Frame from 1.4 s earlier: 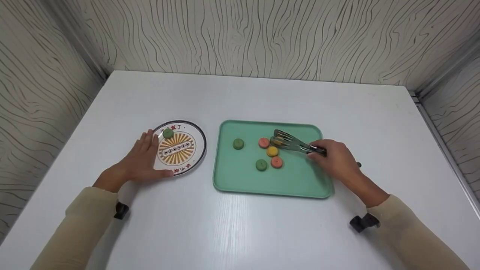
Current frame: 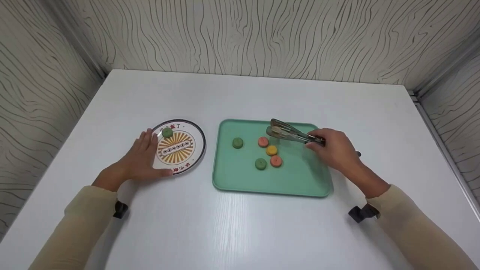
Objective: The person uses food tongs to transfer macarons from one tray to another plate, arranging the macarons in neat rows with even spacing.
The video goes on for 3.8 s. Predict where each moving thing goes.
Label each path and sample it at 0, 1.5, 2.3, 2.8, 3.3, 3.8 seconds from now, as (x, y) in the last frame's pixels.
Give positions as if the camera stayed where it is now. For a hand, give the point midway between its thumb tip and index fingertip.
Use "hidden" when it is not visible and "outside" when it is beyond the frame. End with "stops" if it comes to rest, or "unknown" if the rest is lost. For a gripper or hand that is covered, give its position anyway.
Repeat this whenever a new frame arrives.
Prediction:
metal food tongs: (304, 137) (280, 123) (256, 119) (246, 118) (238, 118) (228, 121)
yellow macaron: (277, 130) (252, 116) (229, 114) (219, 114) (210, 115) (201, 118)
right hand: (313, 147) (289, 131) (266, 128) (256, 127) (247, 127) (238, 130)

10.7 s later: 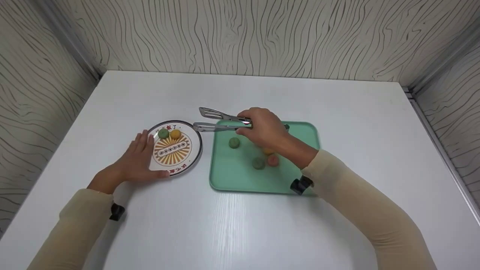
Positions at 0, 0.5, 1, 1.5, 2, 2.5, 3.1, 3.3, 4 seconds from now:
metal food tongs: (233, 123) (245, 125) (258, 128) (270, 133) (282, 139) (291, 146) (299, 153) (302, 155) (307, 161)
right hand: (242, 131) (253, 135) (265, 136) (277, 141) (288, 147) (297, 153) (306, 161) (308, 163) (312, 169)

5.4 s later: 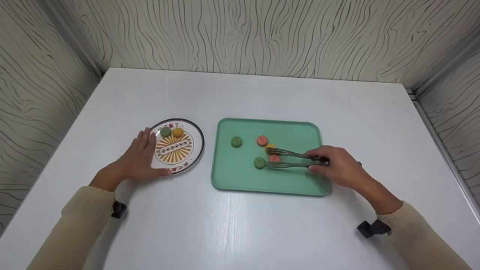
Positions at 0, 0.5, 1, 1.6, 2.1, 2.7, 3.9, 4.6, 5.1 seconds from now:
pink macaron: (275, 160) (275, 160) (274, 160) (274, 159) (274, 159) (274, 159) (275, 158) (273, 155) (271, 150)

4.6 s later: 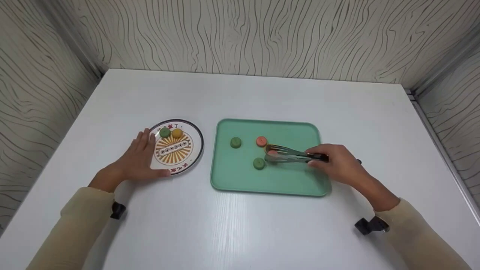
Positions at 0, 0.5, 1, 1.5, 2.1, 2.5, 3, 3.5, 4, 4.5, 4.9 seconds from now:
metal food tongs: (306, 157) (304, 153) (302, 150) (299, 146) (295, 143) (291, 140) (283, 138) (275, 137) (266, 133) (257, 130) (250, 128)
pink macaron: (272, 155) (270, 150) (268, 147) (266, 142) (262, 138) (258, 136) (251, 134) (244, 132) (235, 130) (227, 126) (220, 124)
right hand: (312, 166) (311, 161) (309, 158) (306, 155) (303, 152) (298, 150) (290, 148) (283, 145) (273, 142) (265, 138) (259, 136)

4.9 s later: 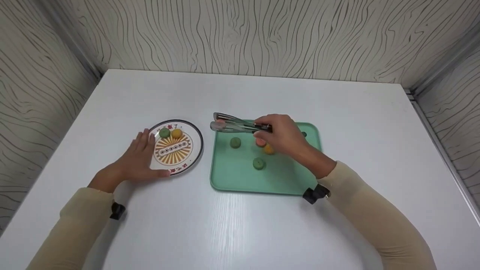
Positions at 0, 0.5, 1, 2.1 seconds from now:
metal food tongs: (250, 127) (242, 124) (233, 122) (216, 124)
pink macaron: (220, 124) (213, 120) (204, 118) (189, 122)
right hand: (259, 136) (251, 132) (243, 131) (225, 133)

